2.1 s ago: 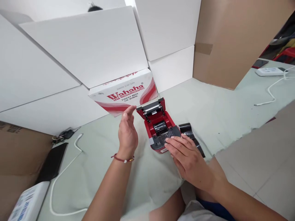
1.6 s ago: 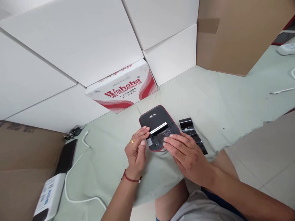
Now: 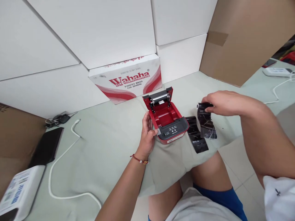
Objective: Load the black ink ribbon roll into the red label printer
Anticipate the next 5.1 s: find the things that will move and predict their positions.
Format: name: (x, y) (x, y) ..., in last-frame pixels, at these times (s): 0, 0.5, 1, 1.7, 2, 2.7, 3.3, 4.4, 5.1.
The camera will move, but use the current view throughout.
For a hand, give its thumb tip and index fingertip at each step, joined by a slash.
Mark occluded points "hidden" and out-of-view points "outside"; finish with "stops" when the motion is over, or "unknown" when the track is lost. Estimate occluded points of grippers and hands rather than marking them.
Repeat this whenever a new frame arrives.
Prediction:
black ink ribbon roll: (205, 109) (205, 117) (205, 117) (205, 117) (205, 117) (205, 117) (205, 117) (205, 117) (220, 125)
black ink ribbon roll: (191, 122) (192, 123) (166, 120) (165, 118) (166, 118) (169, 129) (169, 117) (194, 113) (190, 121)
left hand: (158, 129)/(149, 111) (158, 128)/(150, 111) (158, 129)/(150, 111) (157, 128)/(151, 111) (153, 125)/(146, 111) (153, 132)/(160, 125) (158, 128)/(146, 110) (152, 121)/(151, 112) (150, 120)/(150, 114)
right hand: (206, 108)/(204, 108) (196, 123)/(192, 123) (171, 116)/(168, 118) (178, 131)/(171, 129) (180, 143)/(169, 136) (183, 142)/(172, 136) (183, 142)/(173, 137) (194, 113)/(192, 110) (217, 127)/(206, 125)

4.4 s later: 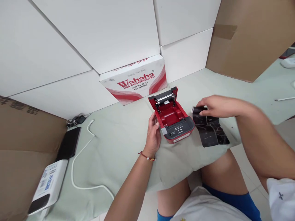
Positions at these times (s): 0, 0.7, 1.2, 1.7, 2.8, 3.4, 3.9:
black ink ribbon roll: (220, 132) (228, 124) (171, 120) (169, 119) (174, 125) (174, 128) (172, 118)
black ink ribbon roll: (200, 112) (196, 120) stops
left hand: (158, 121)/(157, 112) (156, 120)/(156, 114) (154, 120)/(156, 114) (153, 119)/(155, 114) (146, 117)/(161, 116) (163, 129)/(166, 125) (165, 127)/(152, 110)
right hand: (200, 112)/(198, 109) (225, 126)/(213, 124) (173, 113)/(166, 113) (167, 116)/(161, 114) (187, 139)/(175, 134) stops

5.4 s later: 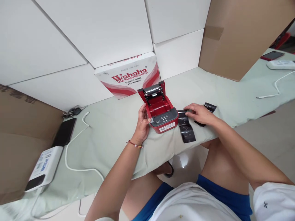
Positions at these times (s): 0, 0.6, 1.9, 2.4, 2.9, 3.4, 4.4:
black ink ribbon roll: (183, 115) (172, 105) (160, 107) (161, 107) (161, 117) (163, 110) (159, 113)
left hand: (151, 119)/(146, 104) (151, 119)/(147, 103) (148, 117)/(145, 105) (131, 98)/(140, 94) (146, 117)/(150, 113) (149, 119)/(141, 106) (157, 110)/(156, 107)
right hand: (186, 113)/(183, 110) (177, 105)/(171, 101) (162, 127)/(157, 123) (163, 126)/(156, 123) (164, 126)/(157, 125) (166, 125)/(158, 124) (195, 98)/(187, 98)

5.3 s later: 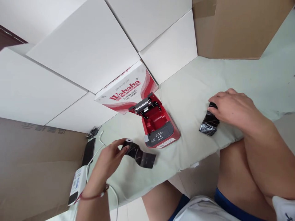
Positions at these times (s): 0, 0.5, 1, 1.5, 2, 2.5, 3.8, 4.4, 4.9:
black ink ribbon roll: (213, 110) (196, 108) (155, 138) (157, 125) (154, 124) (159, 133) (155, 123) (158, 124) (145, 128)
left hand: (130, 144)/(130, 142) (150, 134)/(151, 130) unknown
right hand: (210, 107)/(212, 108) (194, 111)/(191, 108) (152, 140)/(147, 141) (157, 120)/(155, 122) (148, 96)/(145, 88) (163, 123)/(158, 123) (168, 145)/(161, 143) (169, 144)/(160, 142) (181, 135)/(170, 136)

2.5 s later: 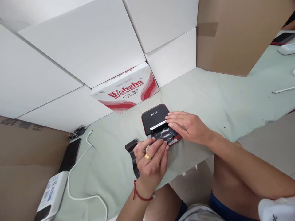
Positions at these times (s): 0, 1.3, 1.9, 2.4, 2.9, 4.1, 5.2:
black ink ribbon roll: (163, 133) (160, 123) (160, 124) (152, 127) (189, 121) (183, 120) (183, 120)
black ink ribbon roll: (132, 146) (132, 146) (132, 146) (132, 146) (132, 146) (118, 140) (162, 122)
left hand: (162, 147)/(167, 143) (149, 136)/(134, 120) (160, 126)/(159, 126) (154, 129)/(153, 123) (187, 119)/(189, 112) (129, 145)/(129, 136) (131, 115)/(133, 114)
right hand: (169, 123)/(163, 123) (173, 145)/(166, 142) (174, 144)/(165, 142) (189, 134)/(179, 134) (205, 101)/(199, 103) (198, 106)/(195, 109) (169, 146)/(159, 142)

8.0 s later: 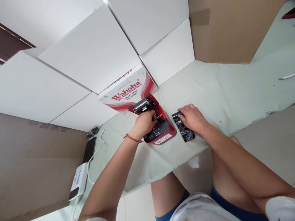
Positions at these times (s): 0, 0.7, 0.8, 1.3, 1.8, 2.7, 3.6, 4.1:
black ink ribbon roll: (178, 117) (177, 117) (177, 116) (165, 112) (154, 118) (157, 132) (154, 133) (155, 133)
black ink ribbon roll: (155, 123) (133, 130) (122, 140) (129, 147) stops
left hand: (154, 122)/(155, 119) (138, 132)/(133, 124) (126, 140)/(119, 132) (130, 142)/(127, 136) (162, 144)/(162, 135) (154, 141)/(156, 134) (142, 133)/(141, 127) (147, 135)/(134, 119)
right hand: (179, 115)/(176, 113) (178, 118)/(176, 113) (177, 117)/(176, 113) (165, 111)/(164, 109) (155, 117)/(149, 115) (159, 125)/(155, 119) (156, 143)/(151, 140) (165, 141)/(156, 141)

